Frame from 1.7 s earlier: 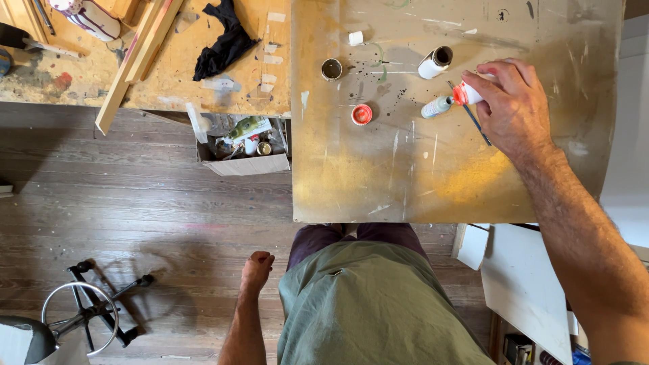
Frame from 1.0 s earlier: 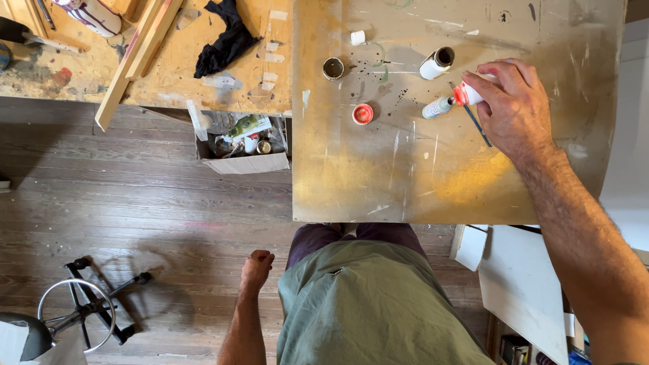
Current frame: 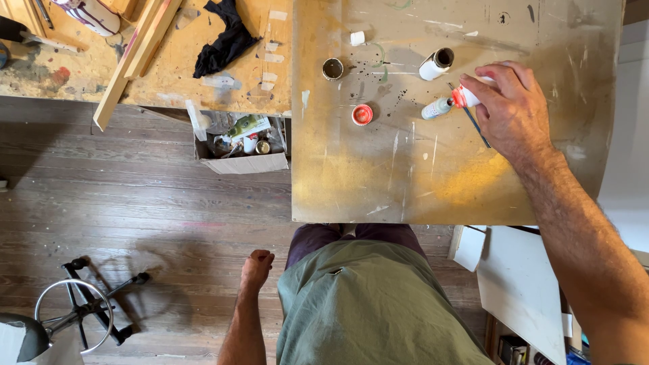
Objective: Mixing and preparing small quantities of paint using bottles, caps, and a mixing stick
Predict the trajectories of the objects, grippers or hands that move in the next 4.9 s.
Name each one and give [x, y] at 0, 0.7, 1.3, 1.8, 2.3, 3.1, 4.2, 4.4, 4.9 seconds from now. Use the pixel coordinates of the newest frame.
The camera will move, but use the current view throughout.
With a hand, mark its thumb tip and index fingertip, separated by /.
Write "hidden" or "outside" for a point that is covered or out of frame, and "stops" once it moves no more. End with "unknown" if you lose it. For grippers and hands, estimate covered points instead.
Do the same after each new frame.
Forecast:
white bottle of coral-red paint: [473, 93] [470, 93] [500, 95] [402, 142] [397, 122] [402, 148] [516, 53] stops
white cap with coral-red paint stains: [362, 115] [362, 115] [362, 115] [365, 117] [382, 118] [396, 140] [532, 43] stops
thin dark paintbrush used as a mixing stick: [469, 116] [469, 116] [469, 116] [469, 116] [469, 116] [469, 116] [469, 116] [466, 114] [496, 88]
left hand: [272, 256]/[270, 255] [272, 255]/[270, 254] [246, 224]/[240, 216] [371, 143]/[361, 107] [375, 132]/[382, 106] [386, 146]/[405, 141] [430, 157]/[430, 136] [434, 133]/[425, 100] [439, 129]/[434, 109]
right hand: [490, 97]/[464, 81] [487, 82]/[461, 81] [484, 111]/[513, 77] [390, 156]/[409, 130] [385, 138]/[393, 109] [386, 157]/[397, 130] [492, 100]/[502, 101] [465, 127]/[470, 124] [479, 108]/[497, 98]

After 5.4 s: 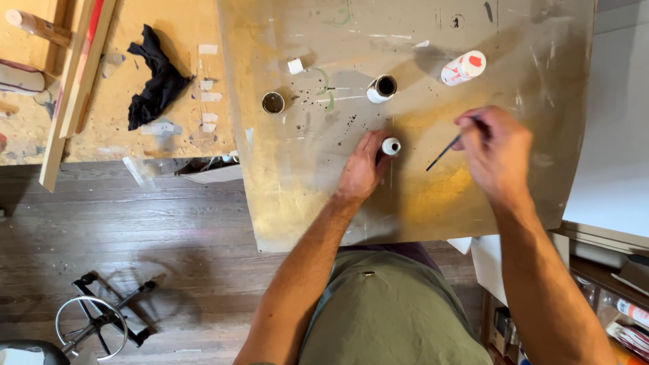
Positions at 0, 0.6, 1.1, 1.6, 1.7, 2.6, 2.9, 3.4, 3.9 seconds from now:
thin dark paintbrush used as a mixing stick: [451, 144] [414, 156] [406, 153] [399, 151] stops
right hand: [467, 121]/[458, 122] [415, 153]/[409, 152] [408, 148]/[403, 151] [402, 148]/[398, 150] [405, 149]/[403, 148] [403, 150]/[399, 146] [402, 152]/[402, 152] stops

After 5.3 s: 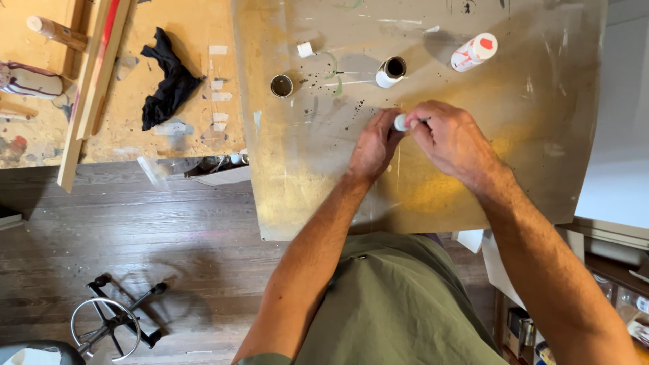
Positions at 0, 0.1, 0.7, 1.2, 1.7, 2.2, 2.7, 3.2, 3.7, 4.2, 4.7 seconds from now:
small pale mixing bottle: [400, 123] [400, 122] [400, 122] [394, 135] [394, 141] [398, 138] [403, 143] [404, 149] [395, 162] [390, 174] [391, 178]
thin dark paintbrush used as a mixing stick: [415, 121] [416, 121] [413, 118] [465, 115] [464, 119] [465, 121] [429, 139] [429, 148] [418, 163] [415, 178] [415, 186]
left hand: [407, 133]/[405, 115] [407, 133]/[404, 113] [409, 131]/[403, 112] [397, 148]/[393, 125] [397, 152]/[391, 129] [404, 151]/[397, 127] [408, 156]/[401, 133] [407, 162]/[402, 139] [399, 174]/[395, 153] [392, 186]/[388, 165] [395, 190]/[392, 168]
right hand: [413, 121]/[409, 120] [417, 123]/[412, 123] [417, 116]/[411, 117] [490, 105]/[476, 106] [484, 109]/[476, 110] [481, 113]/[473, 110] [437, 135]/[427, 135] [435, 147]/[428, 148] [423, 159]/[416, 160] [422, 175]/[416, 173] [422, 183]/[412, 183]

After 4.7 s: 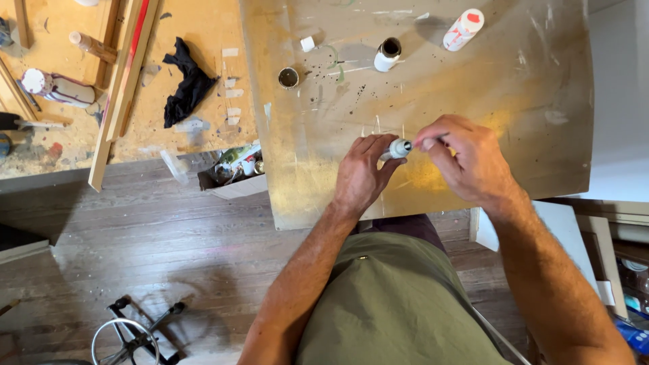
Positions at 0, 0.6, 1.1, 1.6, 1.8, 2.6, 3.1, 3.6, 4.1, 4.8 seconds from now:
small pale mixing bottle: [396, 150] [399, 153] [398, 155] [398, 158] [401, 160] [401, 160] [399, 155] [395, 152] [396, 135] [397, 60]
thin dark paintbrush used as a mixing stick: [419, 143] [418, 146] [420, 149] [417, 155] [419, 155] [421, 156] [419, 151] [448, 131] [469, 109] [482, 4]
left hand: [402, 161]/[396, 139] [405, 164]/[398, 144] [402, 166]/[397, 145] [403, 169]/[398, 150] [405, 173]/[401, 153] [404, 172]/[402, 153] [403, 168]/[398, 150] [402, 163]/[396, 140] [406, 149]/[395, 124] [410, 73]/[392, 43]
right hand: [425, 139]/[415, 141] [424, 141]/[412, 140] [425, 149]/[420, 149] [423, 149]/[411, 150] [425, 151]/[414, 153] [427, 153]/[416, 155] [429, 147]/[418, 148] [467, 121]/[456, 121] [494, 99]/[484, 98] outside

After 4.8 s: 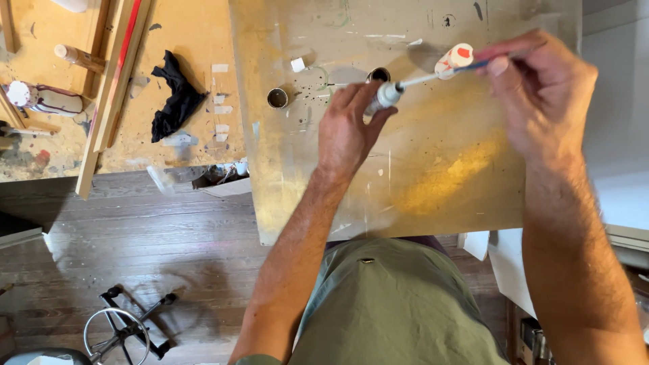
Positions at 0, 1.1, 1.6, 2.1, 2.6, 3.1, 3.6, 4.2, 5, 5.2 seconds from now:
small pale mixing bottle: [383, 97] [399, 10] [391, 135] [389, 148] [390, 158] [391, 161] [395, 158] [391, 154] [406, 111] [405, 110]
thin dark paintbrush used as a mixing stick: [461, 69] hidden [408, 120] [402, 140] [401, 155] [402, 163] [411, 156] [407, 147] [428, 99] [432, 96]
left hand: [396, 111]/[379, 82] [415, 27]/outside [396, 144]/[389, 124] [395, 159]/[386, 139] [396, 167]/[390, 148] [395, 171]/[390, 153] [398, 170]/[393, 150] [397, 166]/[391, 146] [416, 125]/[409, 102] [411, 124]/[404, 99]

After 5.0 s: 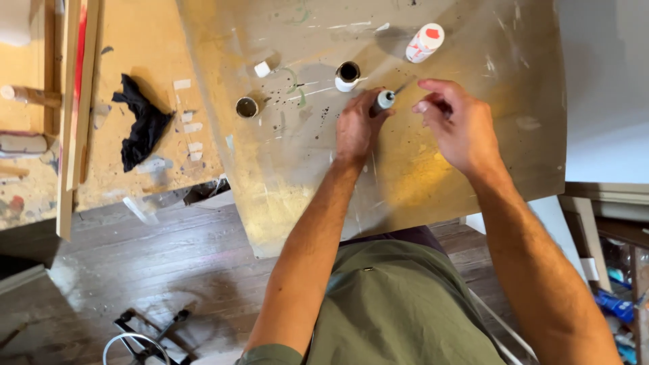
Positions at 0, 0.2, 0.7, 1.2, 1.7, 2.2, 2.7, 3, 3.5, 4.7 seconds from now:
red paint jar: hidden hidden hidden hidden outside outside outside [596, 296] hidden [472, 147]
black jar lid with red-stained inside: hidden hidden hidden hidden hidden outside outside [600, 292] hidden [366, 179]
left hand: [395, 114]/[384, 91] [390, 113]/[379, 88] [380, 168]/[379, 157] [460, 222]/[458, 212] [590, 268]/[594, 259] [588, 277]/[582, 277] [593, 287]/[596, 279] outside [530, 305]/[563, 290] [336, 167]/[364, 153]
right hand: [425, 107]/[422, 86] [456, 128]/[448, 115] [497, 211]/[490, 202] [546, 257]/[549, 267] outside outside outside [590, 292]/[587, 279] [496, 230]/[505, 207] [449, 145]/[463, 125]

